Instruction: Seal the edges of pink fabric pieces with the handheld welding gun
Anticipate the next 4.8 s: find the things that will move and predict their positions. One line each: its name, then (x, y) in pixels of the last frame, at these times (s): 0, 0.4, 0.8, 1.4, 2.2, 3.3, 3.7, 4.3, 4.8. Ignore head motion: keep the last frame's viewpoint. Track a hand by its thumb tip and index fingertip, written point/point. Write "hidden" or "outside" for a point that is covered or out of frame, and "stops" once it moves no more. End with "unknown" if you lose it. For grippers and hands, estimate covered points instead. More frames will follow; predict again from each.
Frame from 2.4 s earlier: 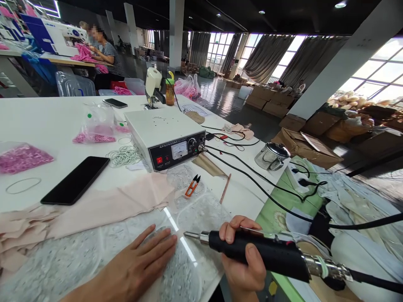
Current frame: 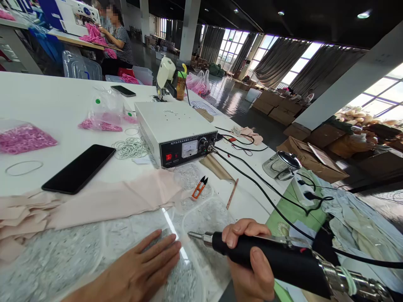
black handheld welding gun: (277, 260) (284, 269) (283, 265) (270, 270) (283, 270) (288, 268) (287, 267) (283, 265) (289, 276)
pale pink fabric piece: (161, 295) (160, 297) (158, 298) outside outside outside (154, 301) (155, 299) outside
left hand: (144, 273)/(185, 261) (149, 270)/(183, 259) (142, 272)/(182, 261) (139, 278)/(177, 267) (139, 280)/(176, 274) (150, 279)/(175, 271) (152, 278)/(177, 271) (153, 275)/(176, 272) (146, 273)/(178, 271)
right hand: (256, 246)/(247, 237) (262, 254)/(250, 240) (258, 248)/(249, 239) (247, 257)/(236, 243) (255, 253)/(247, 241) (256, 251)/(247, 238) (255, 250)/(246, 237) (252, 249)/(244, 239) (258, 259)/(247, 244)

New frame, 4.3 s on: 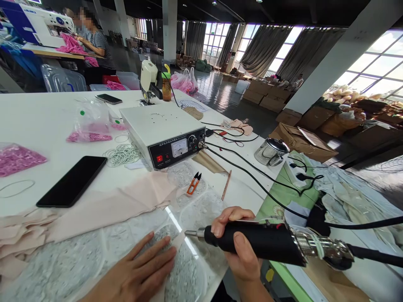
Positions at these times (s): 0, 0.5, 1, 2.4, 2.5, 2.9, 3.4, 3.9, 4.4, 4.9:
black handheld welding gun: (264, 241) (267, 249) (266, 243) (268, 243) (268, 242) (267, 241) (267, 241) (269, 244) (265, 253) (264, 258)
pale pink fabric piece: (159, 292) (158, 295) (158, 295) (160, 293) (163, 288) (164, 288) (160, 287) (153, 294) (150, 301) (150, 300)
left hand: (155, 271)/(177, 265) (149, 270)/(178, 264) (151, 272)/(179, 267) (165, 264)/(180, 266) (165, 260)/(181, 262) (168, 258)/(183, 260) (172, 253)/(180, 255) (167, 252)/(176, 250) (167, 256)/(178, 249) (169, 260)/(182, 241)
right hand: (238, 232)/(231, 224) (241, 239)/(232, 228) (238, 234)/(232, 224) (239, 233)/(234, 223) (239, 232)/(235, 222) (239, 232)/(234, 221) (239, 231)/(234, 220) (245, 237)/(237, 225) (240, 248)/(230, 234) (233, 252)/(225, 240)

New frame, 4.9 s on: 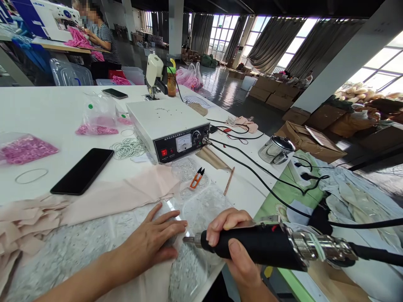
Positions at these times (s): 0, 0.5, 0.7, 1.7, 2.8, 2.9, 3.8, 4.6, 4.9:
black handheld welding gun: (264, 247) (255, 240) (255, 241) (273, 249) (284, 261) (280, 255) (306, 291) outside outside
pale pink fabric piece: (154, 282) (155, 281) (155, 281) (153, 287) (149, 292) (151, 280) (116, 251) stops
left hand: (172, 248)/(184, 232) (173, 252)/(186, 227) (173, 253)/(186, 227) (166, 252)/(177, 240) outside/(152, 272) outside/(150, 268) (147, 265)/(158, 244) (152, 273)/(166, 247) (162, 285)/(173, 255)
right hand: (234, 240)/(227, 230) (229, 235)/(222, 225) (228, 236)/(221, 227) (244, 239)/(237, 228) (248, 245)/(243, 231) (247, 243)/(240, 229) (260, 282)/(251, 260) unknown

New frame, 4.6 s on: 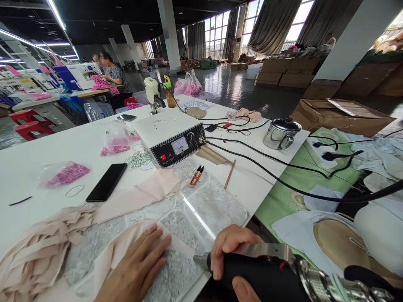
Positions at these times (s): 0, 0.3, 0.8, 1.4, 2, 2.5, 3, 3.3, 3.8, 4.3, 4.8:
black handheld welding gun: (269, 279) (272, 288) (274, 289) outside outside (223, 274) (221, 266) (210, 263) (203, 262) (205, 261) (203, 268)
pale pink fabric piece: (129, 241) (131, 242) (134, 239) (132, 241) (130, 245) (125, 256) (128, 252) (128, 255) (130, 256) stops
left hand: (159, 260)/(170, 239) (170, 271)/(177, 245) (170, 280)/(178, 248) (173, 282)/(182, 251) (173, 295)/(182, 258) outside/(185, 261) outside/(187, 261) outside/(188, 267) outside/(188, 268) outside/(189, 264) outside/(189, 265)

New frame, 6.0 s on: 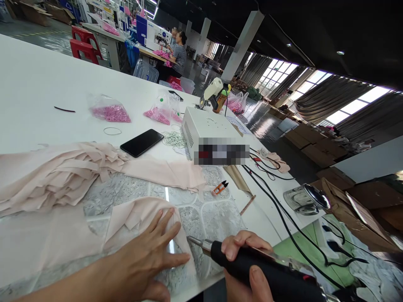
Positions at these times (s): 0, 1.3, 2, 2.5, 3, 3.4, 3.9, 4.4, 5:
black handheld welding gun: (269, 274) (293, 295) (288, 296) (260, 294) (267, 293) (272, 284) (280, 301) outside outside
pale pink fabric piece: (140, 216) (147, 208) (142, 210) (140, 212) (141, 212) (141, 212) (140, 214) (142, 211) (143, 212)
left hand: outside/(191, 261) (153, 278)/(187, 248) (153, 292)/(182, 243) outside/(181, 253) outside/(181, 254) outside/(183, 253) outside/(182, 254) (152, 298)/(185, 256) (154, 301)/(188, 260)
right hand: (257, 263)/(248, 247) (258, 275)/(248, 252) (262, 291)/(258, 264) (248, 290)/(247, 278) (252, 298)/(244, 265) (254, 278)/(246, 253) unknown

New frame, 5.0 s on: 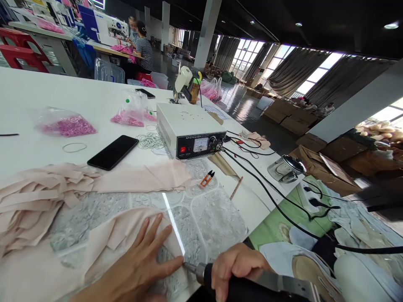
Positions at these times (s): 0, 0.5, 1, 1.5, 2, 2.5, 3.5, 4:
black handheld welding gun: (268, 291) (263, 283) (259, 275) (265, 275) (269, 266) (283, 268) (267, 241) (253, 234)
left hand: outside/(184, 261) outside/(184, 260) outside/(184, 262) (160, 298)/(184, 260) outside/(183, 261) outside/(184, 258) (156, 257)/(166, 239) (154, 261)/(165, 244)

